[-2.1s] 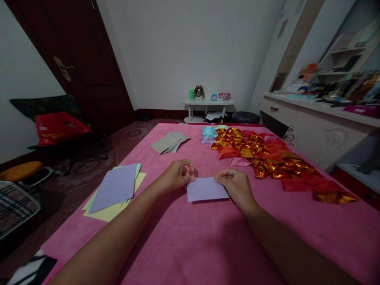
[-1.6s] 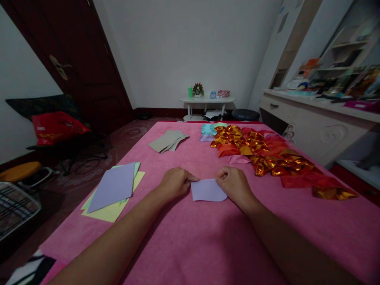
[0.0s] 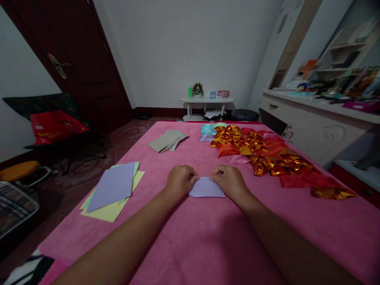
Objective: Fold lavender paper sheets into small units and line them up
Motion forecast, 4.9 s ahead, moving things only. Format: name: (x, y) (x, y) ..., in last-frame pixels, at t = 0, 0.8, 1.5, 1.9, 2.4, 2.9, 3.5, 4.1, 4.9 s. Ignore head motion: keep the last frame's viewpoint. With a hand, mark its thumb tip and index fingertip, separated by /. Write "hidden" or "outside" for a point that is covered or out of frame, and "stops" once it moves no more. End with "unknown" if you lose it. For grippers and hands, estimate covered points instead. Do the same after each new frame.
folded lavender paper sheet: (206, 188) (205, 193) (205, 189) (209, 186) (202, 187) (206, 182) (205, 197) (198, 186) (202, 161)
left hand: (198, 178)/(198, 177) (200, 184)/(194, 183) (197, 179)/(193, 184) (194, 180)/(191, 184) (197, 177)/(190, 184) (196, 169)/(189, 179) (215, 173)/(203, 178) (193, 160)/(181, 172) (197, 161)/(197, 171)
right hand: (213, 177)/(213, 178) (209, 178)/(211, 181) (218, 175)/(219, 178) (180, 201)/(190, 176) (203, 187)/(212, 177) (213, 171)/(216, 175) (208, 180)/(205, 187) (211, 175)/(211, 182) (225, 171)/(214, 166)

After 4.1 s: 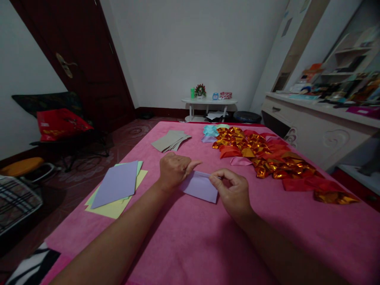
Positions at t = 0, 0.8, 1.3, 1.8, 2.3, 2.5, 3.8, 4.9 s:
folded lavender paper sheet: (200, 186) (204, 162) (204, 161) (202, 167) (213, 171) (214, 173) (207, 170) (202, 187)
left hand: (196, 161)/(184, 172) (200, 161)/(199, 172) (199, 162)/(199, 171) (199, 163)/(195, 156) (196, 158)/(199, 159) (201, 162)/(199, 158) (202, 163)/(208, 166) (195, 177)/(192, 160)
right hand: (213, 176)/(213, 183) (227, 172)/(217, 167) (215, 173)/(215, 172) (205, 185)/(205, 171) (221, 169)/(218, 170) (221, 169)/(218, 168) (210, 182)/(206, 172) (213, 177)/(210, 177)

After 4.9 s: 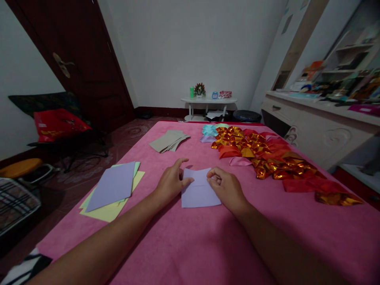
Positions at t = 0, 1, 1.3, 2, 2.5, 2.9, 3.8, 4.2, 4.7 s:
folded lavender paper sheet: (200, 188) (197, 186) (197, 192) (198, 190) (202, 184) (198, 180) (198, 180) (204, 190) (204, 180)
left hand: (193, 179)/(190, 161) (188, 179)/(190, 177) (188, 182)/(191, 179) (188, 172)/(188, 166) (193, 180)/(191, 165) (190, 175)/(188, 178) (186, 170)/(187, 175) (198, 188)/(196, 186) (202, 183)/(201, 173)
right hand: (211, 179)/(208, 178) (209, 180)/(206, 181) (209, 183)/(206, 182) (209, 177)/(205, 176) (212, 173)/(210, 168) (210, 174)/(211, 161) (211, 174)/(213, 162) (213, 173)/(213, 166) (211, 173)/(209, 173)

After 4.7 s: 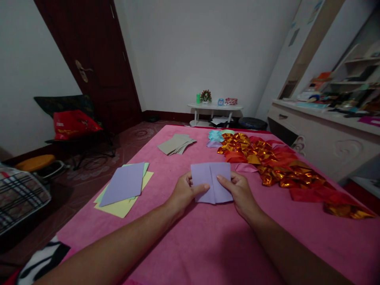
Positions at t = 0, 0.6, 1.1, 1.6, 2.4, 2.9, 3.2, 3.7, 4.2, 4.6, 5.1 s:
folded lavender paper sheet: (211, 183) (206, 174) (210, 173) (208, 171) (208, 171) (206, 171) (206, 171) (207, 172) (191, 161) (189, 161) (204, 168)
left hand: (210, 185)/(208, 176) (203, 176)/(202, 173) (198, 174)/(194, 163) (197, 172)/(188, 156) (203, 177)/(190, 158) (195, 171)/(184, 156) (192, 169)/(183, 157) (195, 172)/(187, 159) (185, 173)/(184, 160) (185, 172)/(184, 160) (190, 171)/(187, 162)
right hand: (218, 177)/(216, 176) (214, 182)/(215, 168) (224, 174)/(226, 171) (217, 183)/(216, 174) (220, 176)/(223, 174) (219, 177)/(222, 174) (218, 177)/(221, 183) (221, 174)/(222, 184) (228, 172)/(219, 180) (225, 172)/(217, 182) (233, 169)/(225, 166)

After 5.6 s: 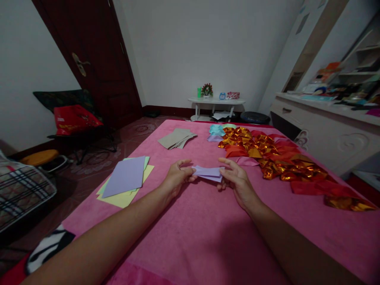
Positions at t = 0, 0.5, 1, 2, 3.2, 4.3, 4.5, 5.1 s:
folded lavender paper sheet: (208, 173) (208, 169) (212, 173) (225, 164) (209, 176) (207, 189) (206, 189) (205, 180)
left hand: (196, 169)/(191, 161) (196, 167)/(191, 159) (199, 168)/(195, 159) (222, 198)/(217, 166) (198, 175)/(202, 175) (196, 180)/(203, 178) (189, 186)/(208, 186) (197, 184)/(196, 189)
right hand: (221, 169)/(219, 161) (221, 168)/(220, 161) (214, 177)/(215, 164) (220, 170)/(223, 164) (226, 171)/(223, 174) (222, 181)/(215, 184) (228, 195)/(213, 188) (218, 185)/(218, 189)

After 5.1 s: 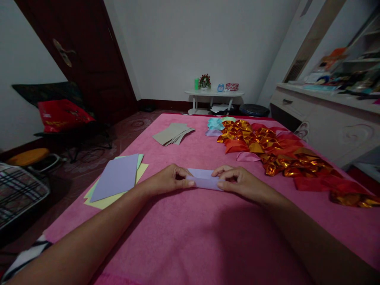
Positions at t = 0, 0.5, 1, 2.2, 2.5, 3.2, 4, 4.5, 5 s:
folded lavender paper sheet: (204, 179) (205, 180) (203, 179) (204, 170) (200, 159) (203, 161) (203, 164) stops
left hand: (195, 185)/(194, 189) (195, 181)/(186, 185) (193, 183)/(188, 173) (197, 176)/(193, 165) (194, 167)/(190, 168) (197, 167)/(182, 146) (197, 169)/(195, 177) (193, 167)/(194, 175) (193, 169)/(193, 178)
right hand: (218, 185)/(219, 189) (216, 181)/(221, 188) (217, 183)/(219, 175) (213, 181)/(214, 160) (220, 168)/(226, 159) (216, 169)/(217, 172) (215, 172)/(216, 183) (218, 169)/(221, 178) (219, 169)/(223, 175)

